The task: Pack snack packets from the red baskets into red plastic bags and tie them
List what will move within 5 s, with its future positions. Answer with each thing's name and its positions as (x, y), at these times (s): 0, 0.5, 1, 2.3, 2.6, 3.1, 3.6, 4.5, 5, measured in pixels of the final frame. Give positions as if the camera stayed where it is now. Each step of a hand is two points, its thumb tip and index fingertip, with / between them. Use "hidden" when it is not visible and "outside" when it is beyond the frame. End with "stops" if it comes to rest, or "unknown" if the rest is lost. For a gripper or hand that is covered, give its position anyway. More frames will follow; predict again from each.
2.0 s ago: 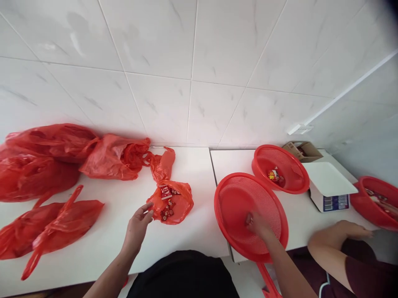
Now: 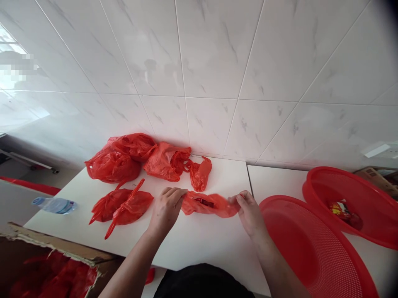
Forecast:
red plastic bag: (208, 204) (209, 230) (211, 214) (205, 215) (205, 214) (207, 216) (208, 217) (145, 205) (145, 207)
left hand: (183, 196)/(188, 194) (206, 219)/(212, 219) (208, 220)/(211, 222) (192, 215)/(187, 220) (185, 218)/(182, 221) (198, 214)/(197, 200) (192, 219)/(199, 213) (151, 216)/(154, 203) (198, 186)/(188, 176)
right hand: (237, 196)/(240, 202) (206, 219)/(211, 228) (208, 205)/(199, 206) (219, 202)/(213, 198) (228, 200)/(223, 197) (223, 214)/(231, 204) (219, 233)/(224, 217) (219, 234)/(222, 220) (216, 246)/(213, 242)

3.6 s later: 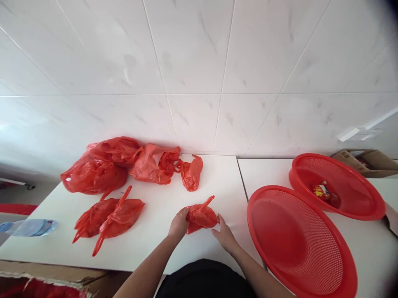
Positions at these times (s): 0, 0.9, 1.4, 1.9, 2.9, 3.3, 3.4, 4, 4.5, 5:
red plastic bag: (201, 217) (134, 214) stops
red plastic bag: hidden hidden hidden hidden (232, 185) (232, 185) (232, 185) (206, 216) (197, 219) (200, 197)
red plastic bag: (192, 173) (192, 173) (189, 172) (195, 177) (202, 210) (179, 167) (183, 172) stops
left hand: (185, 221)/(192, 214) (141, 224)/(144, 211) (189, 186)/(178, 178) (188, 192)/(192, 191) (172, 204)/(174, 200) (167, 189)/(166, 186) (169, 188)/(166, 186) (195, 201)/(193, 202) (172, 200)/(170, 199) (180, 218)/(177, 225)
right hand: (213, 230)/(218, 214) (213, 231)/(216, 217) (211, 244)/(208, 240) (214, 222)/(211, 216) (232, 202)/(231, 200) (223, 201)/(230, 192) (224, 203)/(230, 194) (219, 240)/(213, 237) (234, 225)/(231, 216) (228, 227)/(229, 237)

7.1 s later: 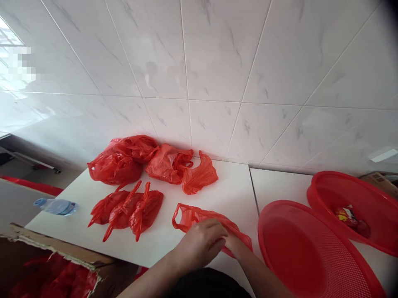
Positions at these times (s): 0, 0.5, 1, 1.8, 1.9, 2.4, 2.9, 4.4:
large red mesh basket: (316, 252) (316, 252) (316, 252) (327, 269) (332, 272) (322, 253) stops
left hand: (219, 240)/(230, 238) (184, 227)/(198, 209) (190, 216)/(201, 205) (196, 223)/(201, 228) (196, 222)/(200, 226) (208, 245)/(208, 249) (193, 224)/(200, 216) (178, 215)/(177, 201)

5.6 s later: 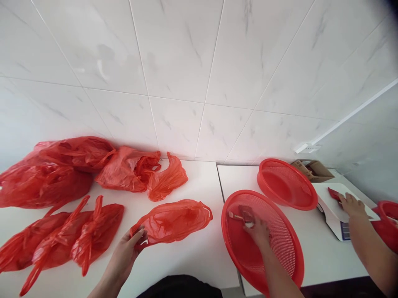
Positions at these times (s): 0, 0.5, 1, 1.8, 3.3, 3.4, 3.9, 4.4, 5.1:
red plastic bag: (174, 221) (178, 220) (178, 221) (173, 221) (162, 222) (160, 221) (151, 258) (157, 237) (162, 241)
left hand: (146, 230)/(144, 227) (151, 226)/(147, 223) (151, 228)/(148, 218) (148, 241)/(151, 217) (129, 231)/(137, 222) (132, 228)/(137, 227) (146, 233)/(152, 229) (149, 224)/(150, 231) (153, 229)/(154, 228)

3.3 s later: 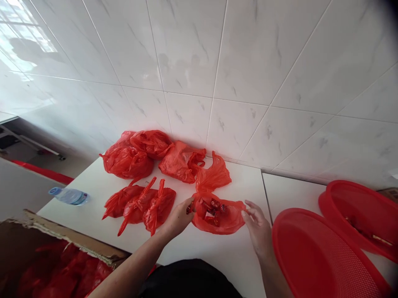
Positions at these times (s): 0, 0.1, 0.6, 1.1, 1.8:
red plastic bag: (218, 215) (216, 213) (215, 244) (215, 227) (214, 232)
left hand: (191, 214)/(197, 208) (195, 212)/(199, 213) (213, 221)/(221, 219) (210, 214)/(211, 220) (209, 219)/(210, 218)
right hand: (244, 211)/(244, 212) (243, 210)/(243, 214) (213, 223)/(214, 227) (215, 205)/(214, 220) (216, 216)/(211, 211)

